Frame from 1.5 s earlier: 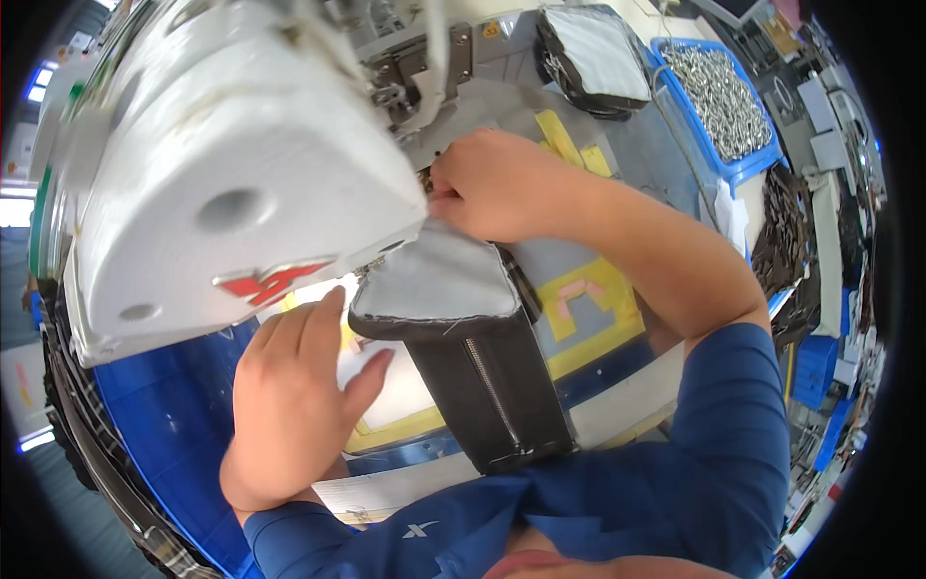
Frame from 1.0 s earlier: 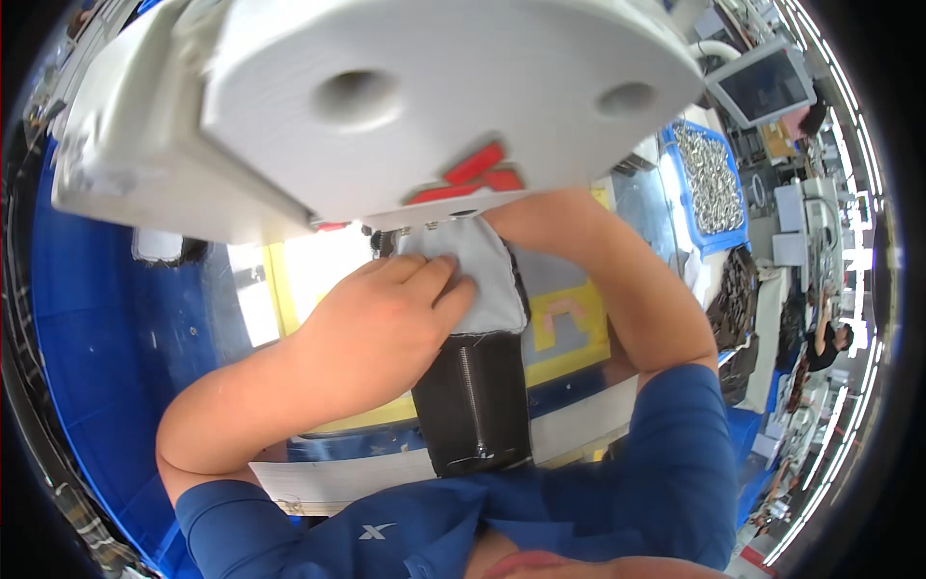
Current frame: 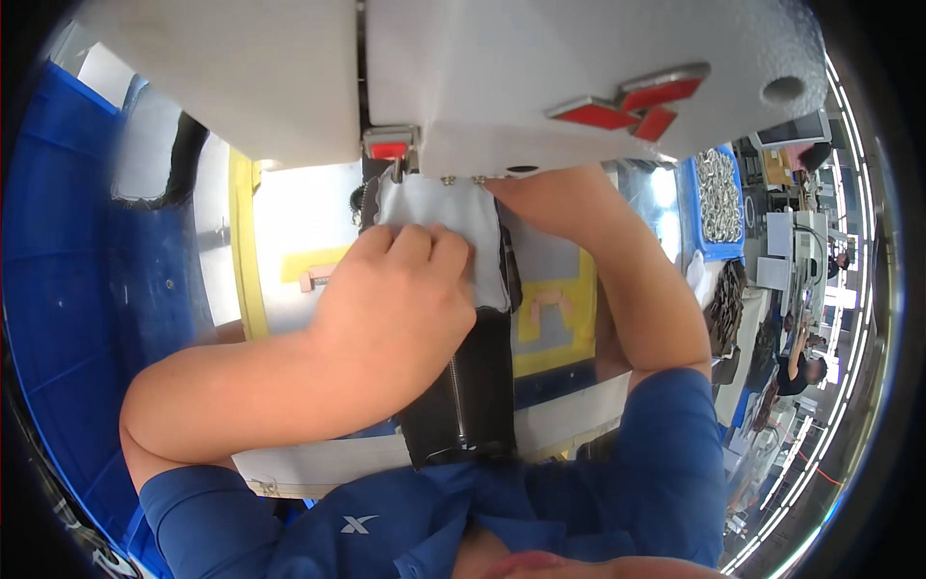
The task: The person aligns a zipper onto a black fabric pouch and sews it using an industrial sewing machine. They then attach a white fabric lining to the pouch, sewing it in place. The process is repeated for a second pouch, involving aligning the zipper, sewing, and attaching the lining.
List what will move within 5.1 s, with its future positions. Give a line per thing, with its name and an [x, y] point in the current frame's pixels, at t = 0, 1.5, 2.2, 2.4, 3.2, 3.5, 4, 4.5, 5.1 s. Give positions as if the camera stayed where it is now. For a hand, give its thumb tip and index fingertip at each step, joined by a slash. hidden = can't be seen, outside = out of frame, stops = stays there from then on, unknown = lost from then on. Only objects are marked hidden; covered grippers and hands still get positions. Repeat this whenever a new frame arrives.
long black zippered fabric panel: [463, 362] [482, 373] [452, 393] [371, 439] [537, 524] [442, 473] [486, 377] [533, 408] [557, 425]
black pouch piece with white lining: [446, 243] [466, 239] [175, 291] [142, 410] [426, 513] [448, 507] [472, 512] [510, 532] [525, 534]
left hand: [431, 327]/[442, 254] [459, 348]/[482, 309] [45, 267]/[70, 248] unknown
right hand: [476, 176]/[471, 146] [496, 160]/[493, 141] [502, 412]/[514, 381] [495, 456]/[503, 433] [464, 510]/[428, 472] [447, 499]/[409, 454] [514, 376]/[491, 322] [604, 345]/[600, 287] [597, 486]/[599, 363]

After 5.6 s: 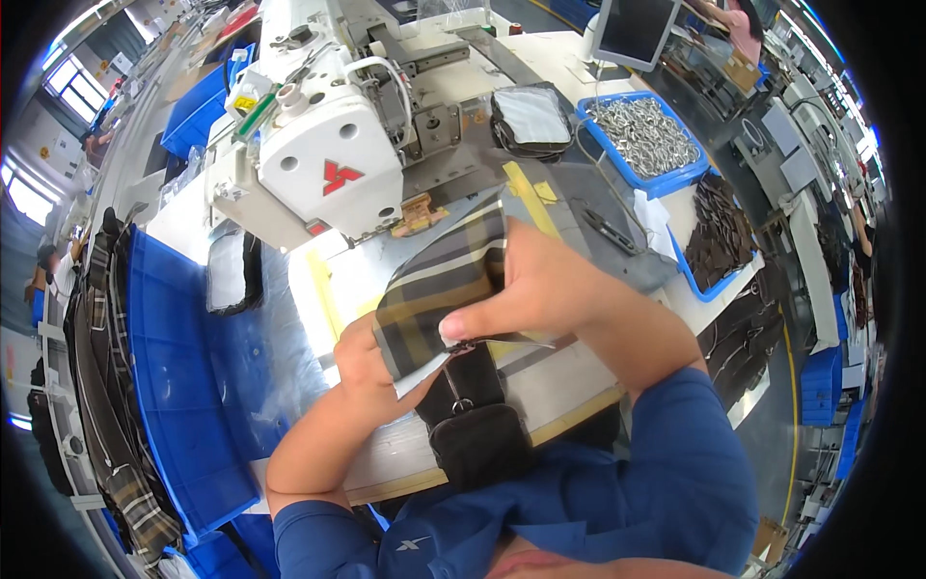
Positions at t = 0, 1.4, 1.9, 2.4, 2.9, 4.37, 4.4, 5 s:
long black zippered fabric panel: [456, 311] [439, 313] [432, 336] [429, 349] [452, 389] [441, 398] [442, 398] [436, 367]
black pouch piece with white lining: [480, 444] [475, 450] [468, 448] [471, 449] [454, 455] [448, 460] [449, 460] [460, 458]
left hand: [455, 347]/[459, 321] [438, 359]/[450, 360] [422, 371]/[425, 380] [437, 385]/[445, 399] [423, 375]/[422, 377] [413, 367]/[423, 358] [412, 367]/[424, 356] [433, 327]/[429, 297]
right hand: [449, 336]/[416, 254] [434, 328]/[407, 267] [470, 325]/[453, 311] [470, 352]/[455, 342] [465, 362]/[441, 340] [465, 365]/[449, 365] [465, 363]/[449, 364] [448, 316]/[445, 297]

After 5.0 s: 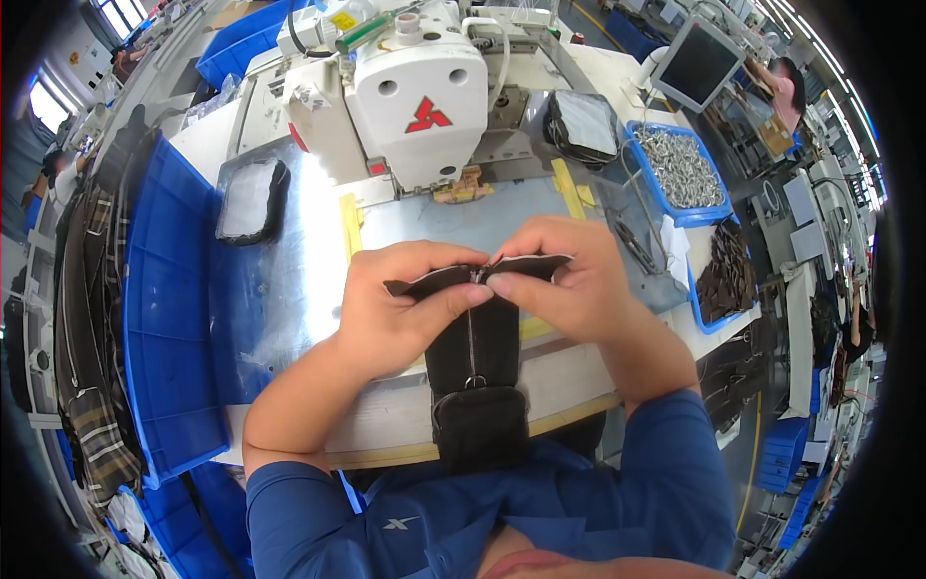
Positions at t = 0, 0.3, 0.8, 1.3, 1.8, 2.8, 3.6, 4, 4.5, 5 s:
long black zippered fabric panel: [473, 333] [472, 332] [471, 349] [471, 317] [479, 310] [489, 307] [489, 305] [490, 303] [490, 299] [481, 308]
black pouch piece with white lining: [480, 430] [480, 430] [479, 428] [482, 434] [494, 442] [504, 417] stops
left hand: [478, 293]/[480, 261] [476, 288]/[479, 270] [490, 301]/[492, 281] [477, 245]/[474, 238] [466, 253]/[432, 218] [486, 307]/[468, 225] [486, 306]/[473, 224] [487, 305]/[474, 224] [482, 307]/[471, 224] [461, 293]/[464, 218]
right hand: [498, 283]/[499, 264] [498, 287]/[496, 266] [500, 300]/[506, 284] [489, 232]/[484, 215] [478, 225]/[497, 226] [479, 270]/[479, 227] [483, 278]/[480, 227] [485, 278]/[481, 227] [482, 277]/[478, 230] [629, 211]/[637, 207]

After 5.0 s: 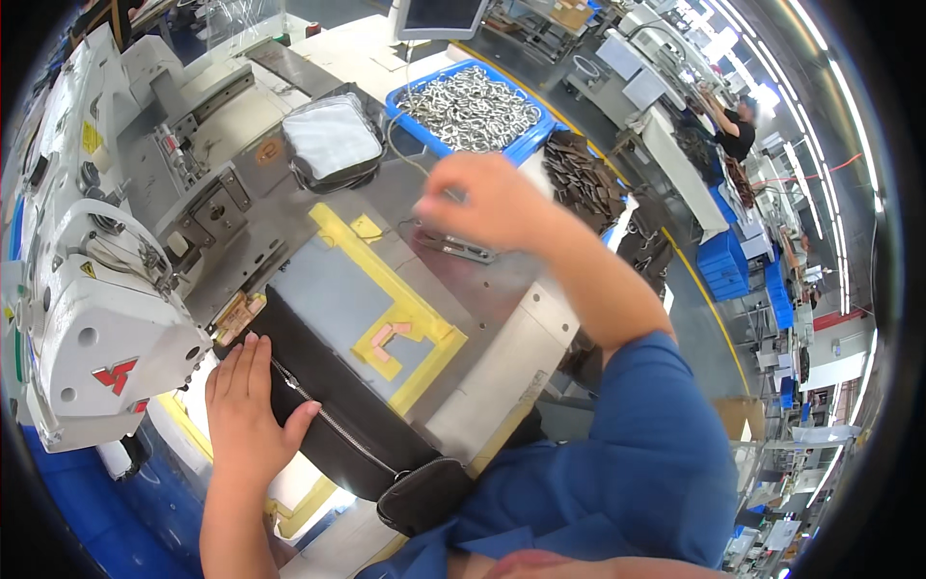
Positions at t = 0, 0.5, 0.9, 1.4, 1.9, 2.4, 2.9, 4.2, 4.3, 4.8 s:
long black zippered fabric panel: [336, 413] [332, 412] [337, 400] [337, 405] [334, 408] [336, 411] [336, 409] [325, 421] [326, 420] [318, 421]
small dark leather tab: hidden [571, 146] [562, 139] [292, 286] [271, 328] [260, 340] [258, 342] hidden hidden hidden
left hand: [310, 408]/[260, 340] [301, 393]/[262, 340] [312, 389]/[270, 340] [323, 399]/[289, 361] [330, 405]/[296, 366] [333, 411]/[303, 371] [333, 410]/[300, 368] [313, 398]/[255, 363] stops
right hand: [425, 213]/[435, 199] [573, 158]/[574, 146] [568, 145]/[570, 141] [299, 285]/[318, 283] [289, 327]/[294, 317] [292, 338]/[275, 327] [288, 342]/[270, 331] [275, 348]/[260, 340] stops

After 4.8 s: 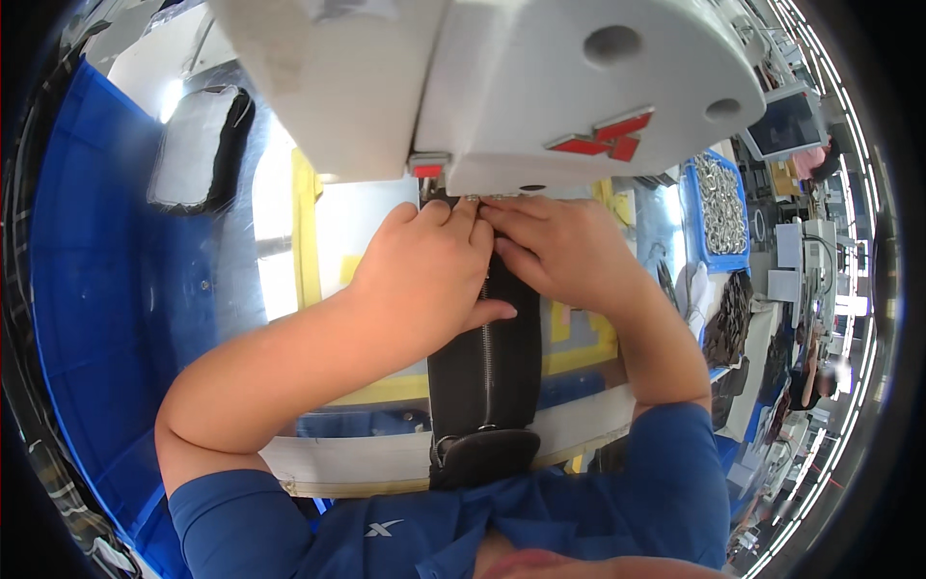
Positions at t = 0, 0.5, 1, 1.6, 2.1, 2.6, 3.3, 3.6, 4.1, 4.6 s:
long black zippered fabric panel: [486, 333] [481, 338] [492, 331] [513, 331] stops
small silver metal ring: hidden hidden hidden [715, 207] [513, 230] [507, 225] hidden hidden hidden hidden
left hand: [492, 310]/[464, 232] [476, 311]/[456, 231] [465, 313]/[479, 224] [494, 315]/[505, 257] [497, 321]/[511, 250] [499, 324]/[502, 242] [499, 325]/[508, 232] [499, 317]/[506, 229] [491, 319]/[503, 230] [487, 311]/[497, 228]
right hand: [505, 245]/[494, 215] [488, 257]/[477, 218] [508, 255]/[491, 221] [711, 211]/[715, 207] [532, 232]/[526, 221] [532, 232]/[525, 218] [520, 200]/[522, 200] [532, 231]/[526, 214] [533, 242]/[520, 211] [533, 238]/[518, 209]

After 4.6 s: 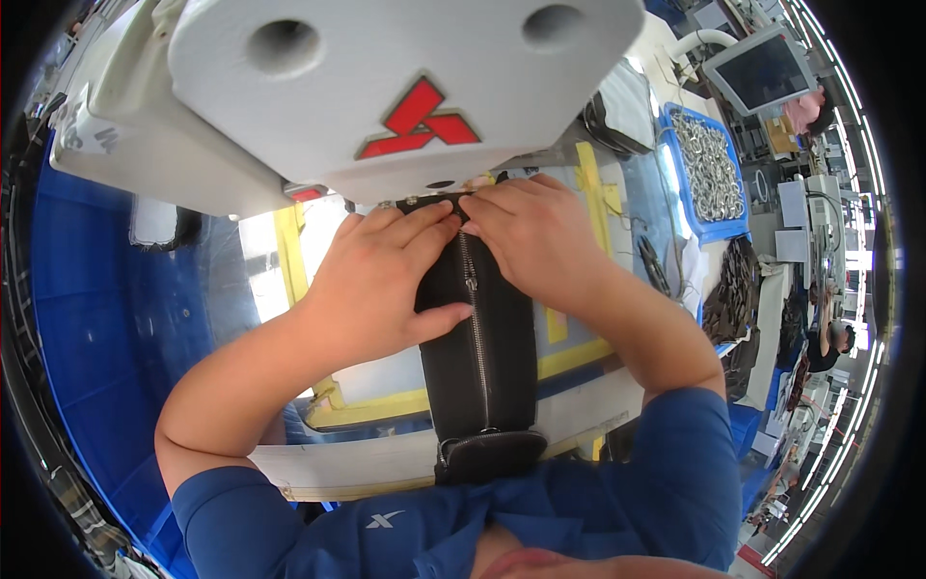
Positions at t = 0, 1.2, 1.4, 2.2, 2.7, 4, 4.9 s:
long black zippered fabric panel: [477, 327] [441, 330] [441, 330] [444, 338] [443, 339] [440, 320] [446, 322]
black pouch piece with white lining: [625, 106] [625, 106] [625, 106] [625, 106] [625, 106] [635, 81] [464, 371]
left hand: [449, 310]/[448, 224] [422, 287]/[409, 217] [436, 292]/[417, 210] [448, 332]/[405, 215] [446, 334]/[405, 207] [442, 334]/[398, 200] [400, 308]/[400, 264]
right hand: [490, 229]/[471, 202] [452, 242]/[446, 223] [438, 248]/[438, 204] [432, 286]/[439, 205] [429, 280]/[439, 199] [606, 126]/[603, 115] [466, 285]/[474, 254]

